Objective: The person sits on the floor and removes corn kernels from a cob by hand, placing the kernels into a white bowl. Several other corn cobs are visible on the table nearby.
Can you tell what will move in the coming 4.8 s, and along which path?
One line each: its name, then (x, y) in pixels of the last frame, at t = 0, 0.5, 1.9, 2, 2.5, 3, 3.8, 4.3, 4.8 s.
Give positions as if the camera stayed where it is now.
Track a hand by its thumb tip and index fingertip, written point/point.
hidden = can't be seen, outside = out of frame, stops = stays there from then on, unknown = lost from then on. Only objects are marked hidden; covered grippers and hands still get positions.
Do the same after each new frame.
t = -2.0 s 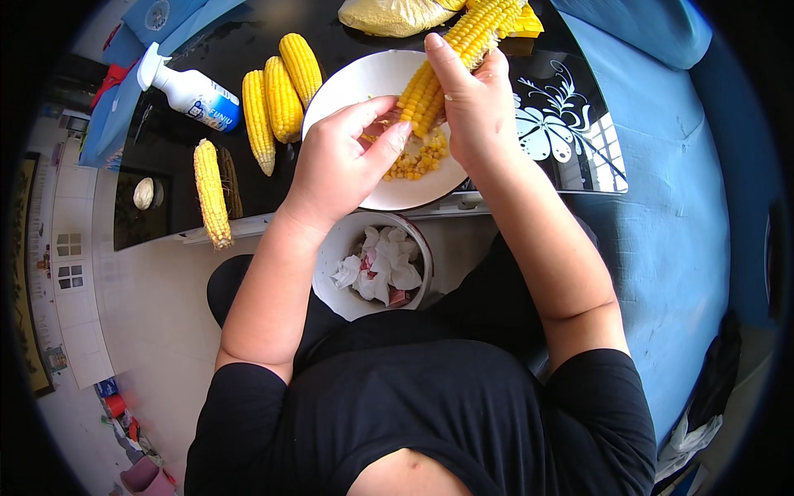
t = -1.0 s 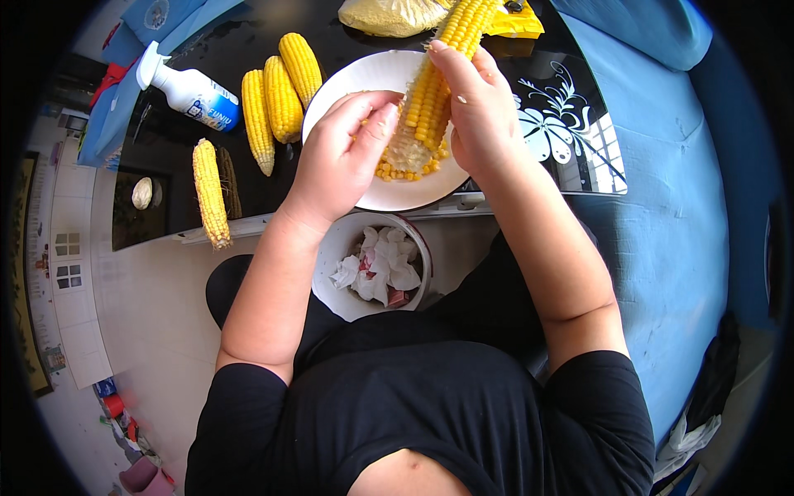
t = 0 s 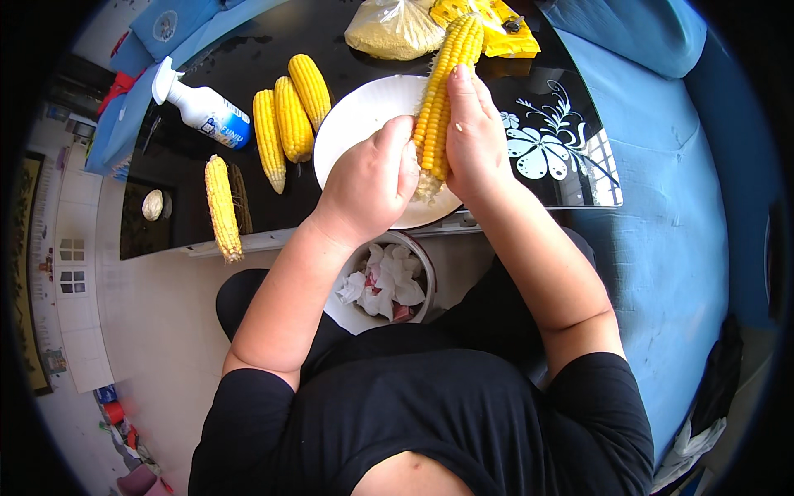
partly shelled yellow corn cob: (443, 105) (445, 101) (437, 112) (434, 111) (432, 112) (428, 115) (422, 114) stops
left hand: (413, 150)/(413, 127) (415, 152)/(415, 123) (404, 149)/(405, 126) (402, 145)/(403, 126) (402, 147)/(404, 128) (398, 141)/(401, 132) (405, 142)/(405, 135) (402, 134)/(407, 135) (386, 135)/(392, 129)
right hand: (459, 70)/(434, 66) (465, 66)/(440, 63) (450, 74)/(429, 74) (451, 73)/(429, 72) (447, 75)/(425, 77) (443, 73)/(419, 77) (435, 78)/(412, 80) (434, 78)/(410, 82) (432, 78)/(406, 83)

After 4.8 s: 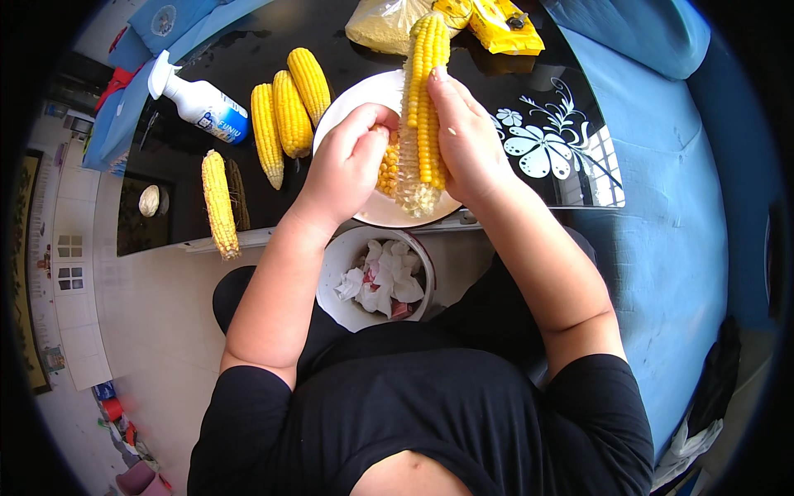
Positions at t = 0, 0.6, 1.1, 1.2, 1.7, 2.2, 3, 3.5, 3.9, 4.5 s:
right hand: (437, 73)/(410, 78) (438, 77)/(412, 77) (430, 82)/(406, 82) (431, 81)/(406, 83) (429, 80)/(405, 83) (431, 79)/(401, 84) (424, 82)/(398, 87) (414, 88)/(393, 88) (422, 84)/(396, 88) (420, 85)/(394, 90)

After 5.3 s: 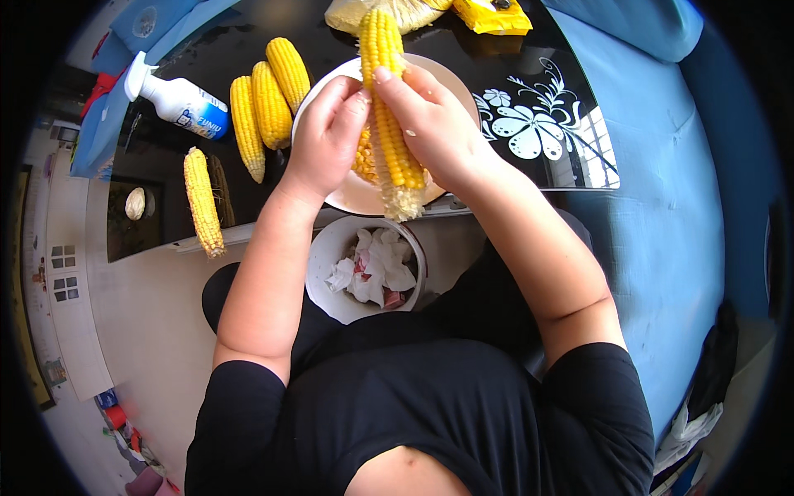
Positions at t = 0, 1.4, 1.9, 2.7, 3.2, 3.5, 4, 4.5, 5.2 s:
left hand: (362, 92)/(378, 86) (366, 98)/(371, 102) (371, 97)/(376, 104) (365, 97)/(378, 95) (366, 96)/(378, 87) (365, 95)/(374, 92) (349, 91)/(366, 89) stops
right hand: (380, 74)/(366, 82) (396, 71)/(374, 72) (388, 73)/(370, 67) (390, 74)/(371, 74) (386, 78)/(370, 68) (379, 81)/(366, 69) (384, 78)/(367, 74) (383, 78)/(370, 74) (381, 83)/(368, 81)

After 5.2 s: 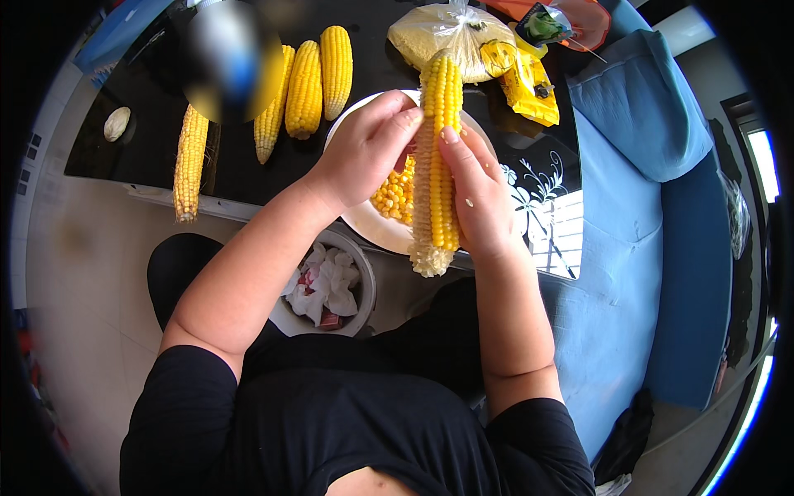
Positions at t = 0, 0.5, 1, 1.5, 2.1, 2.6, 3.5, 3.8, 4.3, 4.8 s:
left hand: (416, 119)/(423, 125) (414, 114)/(420, 128) (409, 107)/(417, 125) (407, 114)/(414, 124) (403, 105)/(408, 122) (407, 104)/(412, 119) (397, 103)/(401, 111) (406, 104)/(414, 113) (402, 100)/(414, 111) (392, 94)/(415, 108)
right hand: (449, 130)/(427, 118) (446, 134)/(424, 122) (445, 135)/(423, 124) (445, 138)/(419, 129) (439, 139)/(418, 125) (453, 134)/(421, 126) (438, 144)/(414, 131) (437, 146)/(416, 131) (425, 150)/(415, 128) (429, 149)/(414, 130)

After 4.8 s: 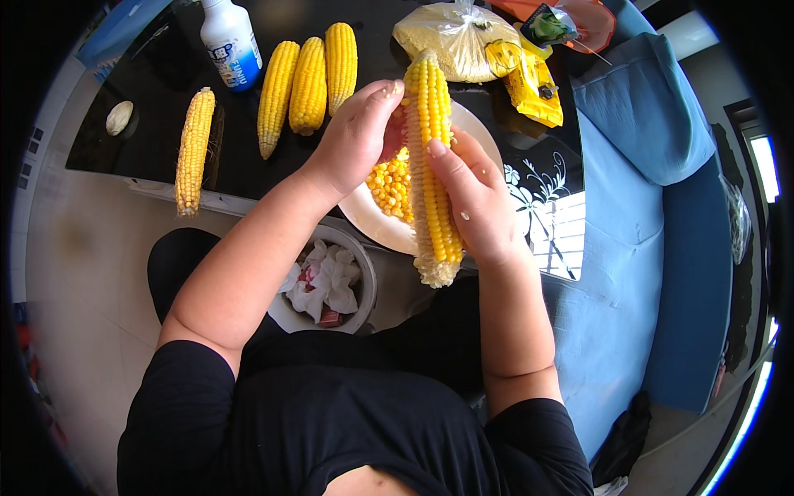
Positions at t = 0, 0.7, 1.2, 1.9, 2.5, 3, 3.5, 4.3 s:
partly shelled yellow corn cob: (431, 166) (434, 170) (432, 170) (441, 171) (489, 135) (461, 125) (471, 128) (530, 149)
left hand: (397, 91)/(419, 105) (398, 94)/(417, 103) (398, 90)/(414, 102) (398, 96)/(412, 107) (445, 175)/(446, 144) (423, 164)/(432, 137) (385, 143)/(396, 159) (392, 93)/(425, 132)
right hand: (433, 147)/(418, 128) (446, 141)/(419, 136) (442, 145)/(415, 133) (458, 137)/(424, 132) (522, 111)/(501, 99) (480, 103)/(473, 95) (492, 106)/(474, 97) (574, 127)/(549, 111)

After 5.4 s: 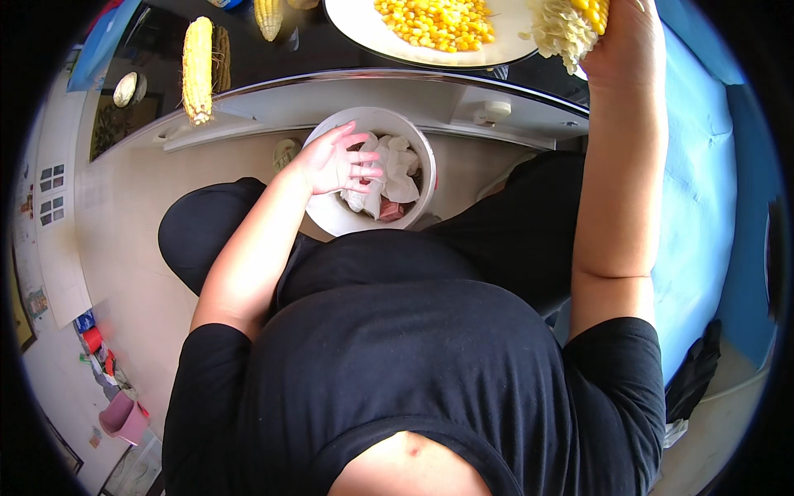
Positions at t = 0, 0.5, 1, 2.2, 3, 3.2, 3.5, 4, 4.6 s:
partly shelled yellow corn cob: (571, 15) (561, 20) outside outside outside outside outside outside outside
left hand: (354, 125)/(368, 139) (353, 152)/(359, 146) (368, 159)/(374, 129) outside outside outside outside outside outside

